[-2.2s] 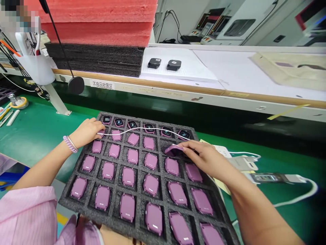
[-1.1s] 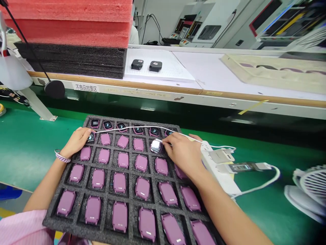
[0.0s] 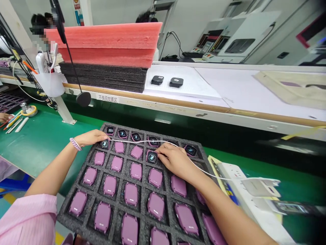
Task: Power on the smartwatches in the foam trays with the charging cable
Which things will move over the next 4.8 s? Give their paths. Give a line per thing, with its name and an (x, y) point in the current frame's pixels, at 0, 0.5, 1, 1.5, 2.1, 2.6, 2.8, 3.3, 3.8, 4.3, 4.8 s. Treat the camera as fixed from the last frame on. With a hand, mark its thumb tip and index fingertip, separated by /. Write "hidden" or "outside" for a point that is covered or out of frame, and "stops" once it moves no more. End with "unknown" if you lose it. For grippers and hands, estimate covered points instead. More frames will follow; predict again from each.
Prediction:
white charging cable: (171, 143) (174, 143) (176, 140) (177, 139) (179, 137) (177, 135) (178, 136) (179, 137) (163, 143) (169, 146) (160, 144)
purple smartwatch: (119, 146) (119, 146) (119, 146) (116, 137) (119, 146) stops
left hand: (111, 137)/(110, 142) (112, 140)/(109, 143) (121, 149)/(119, 149) (120, 138)/(119, 137) (121, 137)/(120, 145) (120, 139)/(122, 145) (120, 139)/(122, 145) (121, 140)/(120, 145) (104, 152)/(103, 153) (102, 159)/(103, 150) (103, 149)/(96, 157)
right hand: (158, 153)/(154, 155) (158, 152)/(153, 153) (157, 153)/(153, 153) (159, 152)/(156, 155) (145, 153)/(144, 158) (147, 145)/(144, 146) (144, 146)/(141, 148) (142, 149)/(139, 150) (142, 149)/(140, 151) (142, 149)/(140, 152) (177, 161)/(173, 162)

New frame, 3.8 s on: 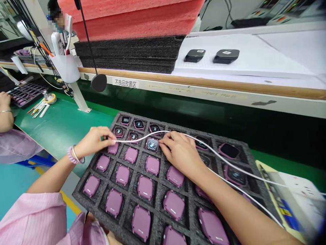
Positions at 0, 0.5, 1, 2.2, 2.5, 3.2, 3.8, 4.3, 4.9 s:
white charging cable: (191, 137) (198, 140) (186, 138) (196, 141) (205, 138) (213, 135) (209, 132) (207, 134) (209, 135)
white charging cable with USB tester: (244, 194) (246, 195) hidden hidden hidden outside outside outside outside
purple smartwatch: (202, 193) (202, 193) (202, 193) (202, 193) (202, 193) (202, 193) (202, 193) (202, 193) (209, 190)
purple smartwatch: (249, 207) (249, 207) (249, 207) (255, 205) (256, 205) (256, 208) (255, 208) hidden hidden
left hand: (118, 141)/(116, 142) (115, 148)/(117, 140) (117, 138)/(109, 146) (117, 137)/(112, 139) (132, 158)/(131, 160) (139, 149)/(133, 153) (136, 147)/(133, 152) (134, 146)/(133, 153) (154, 169)/(154, 171)
right hand: (160, 142)/(157, 144) (160, 141)/(157, 145) (210, 160)/(202, 160) unknown

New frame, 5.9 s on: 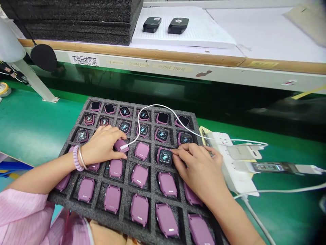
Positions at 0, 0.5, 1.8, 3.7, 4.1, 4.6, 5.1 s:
white charging cable: (166, 107) (166, 107) (160, 107) (149, 120) (155, 116) stops
white charging cable with USB tester: (275, 191) (282, 191) (265, 189) (272, 183) (289, 181) (292, 187) (292, 186)
purple smartwatch: (121, 145) (122, 148) (122, 148) (127, 126) stops
purple smartwatch: (142, 150) (142, 150) (142, 152) (145, 129) stops
purple smartwatch: (165, 157) (165, 132) stops
purple smartwatch: (72, 157) (72, 157) (72, 157) (72, 157) (86, 131) (87, 134) (86, 136)
purple smartwatch: (192, 195) (192, 195) (192, 195) (192, 195) (192, 195) (195, 157) (195, 158)
left hand: (124, 157)/(124, 141) (124, 140)/(124, 147) (124, 142)/(124, 143) (83, 140)/(84, 140) (88, 137)/(91, 129) (87, 128)/(88, 131) (90, 130)/(90, 131)
right hand: (176, 152)/(170, 154) (181, 146)/(179, 151) (151, 147)/(148, 150) (218, 175)/(217, 173) (209, 167)/(198, 164) (207, 155)/(193, 151) (210, 150)/(200, 153)

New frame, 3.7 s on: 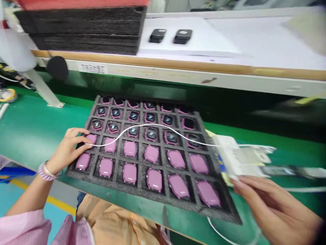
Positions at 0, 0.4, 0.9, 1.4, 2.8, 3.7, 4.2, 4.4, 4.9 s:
white charging cable: (158, 125) (163, 121) (166, 119) (165, 119) (167, 116) (168, 113) (166, 114) (168, 114) (175, 113)
white charging cable with USB tester: (290, 190) (309, 188) (312, 194) (313, 194) (293, 192) (296, 193) (290, 195) (288, 197) (289, 194)
purple smartwatch: (199, 164) (199, 164) (205, 162) (205, 163) hidden hidden hidden hidden (207, 164)
left hand: (92, 145)/(92, 145) (97, 142)/(99, 134) (97, 133)/(95, 135) (99, 135)/(98, 136) (112, 149)/(118, 141) (114, 137)/(112, 145) (113, 137)/(112, 141) (121, 138)/(120, 140) (134, 151)/(134, 146)
right hand: (232, 181)/(230, 179) (222, 172)/(210, 169) (218, 160)/(203, 156) (221, 155)/(210, 157) (188, 154)/(181, 156) (185, 153)/(180, 155) (166, 148)/(162, 152) (163, 147)/(158, 149) (163, 148)/(158, 150)

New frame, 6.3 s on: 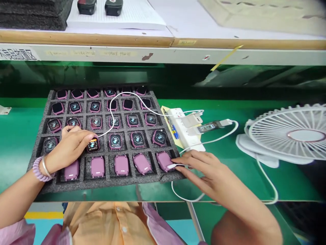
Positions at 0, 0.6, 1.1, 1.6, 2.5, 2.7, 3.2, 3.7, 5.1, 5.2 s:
white charging cable: (132, 94) (130, 95) (111, 124) (122, 132) (121, 121) (119, 121) (115, 122) (123, 112) (119, 114) (121, 112)
white charging cable with USB tester: (209, 142) (216, 143) (215, 143) (206, 147) (197, 151) (198, 150) (201, 149) (205, 148) (191, 150) (192, 149)
purple smartwatch: (36, 177) (36, 177) (36, 177) (36, 177) (42, 176) (42, 176) hidden hidden (44, 173) (44, 173)
purple smartwatch: (71, 170) (71, 170) (71, 170) (71, 170) (71, 170) (71, 170) (71, 170) (69, 164) (64, 170) (64, 170)
purple smartwatch: (142, 163) (142, 163) (142, 163) (142, 163) (150, 167) (147, 165) (147, 167) (145, 166) hidden hidden
left hand: (94, 136)/(96, 142) (95, 137)/(96, 143) (14, 141)/(18, 141) (42, 183)/(51, 168) (43, 170)/(54, 166) (44, 168)/(56, 168) (61, 174)/(64, 174) (67, 168)/(72, 158) (100, 176)/(103, 180) (103, 174)/(107, 174)
right hand: (181, 167)/(173, 165) (172, 157)/(165, 157) (172, 156)/(166, 157) (169, 159)/(164, 158) (159, 163)/(152, 161) (153, 161)/(148, 158) (149, 163)/(149, 161) (152, 157)/(149, 160) (129, 159)/(125, 161) (129, 160)/(125, 161)

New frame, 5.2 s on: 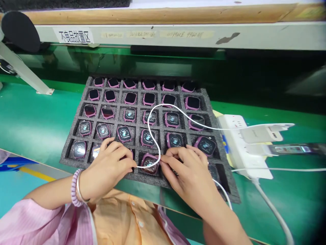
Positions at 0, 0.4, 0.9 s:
white charging cable: (166, 105) (170, 96) (168, 96)
left hand: (132, 165)/(136, 166) (128, 148)/(132, 144) (127, 149)/(129, 155)

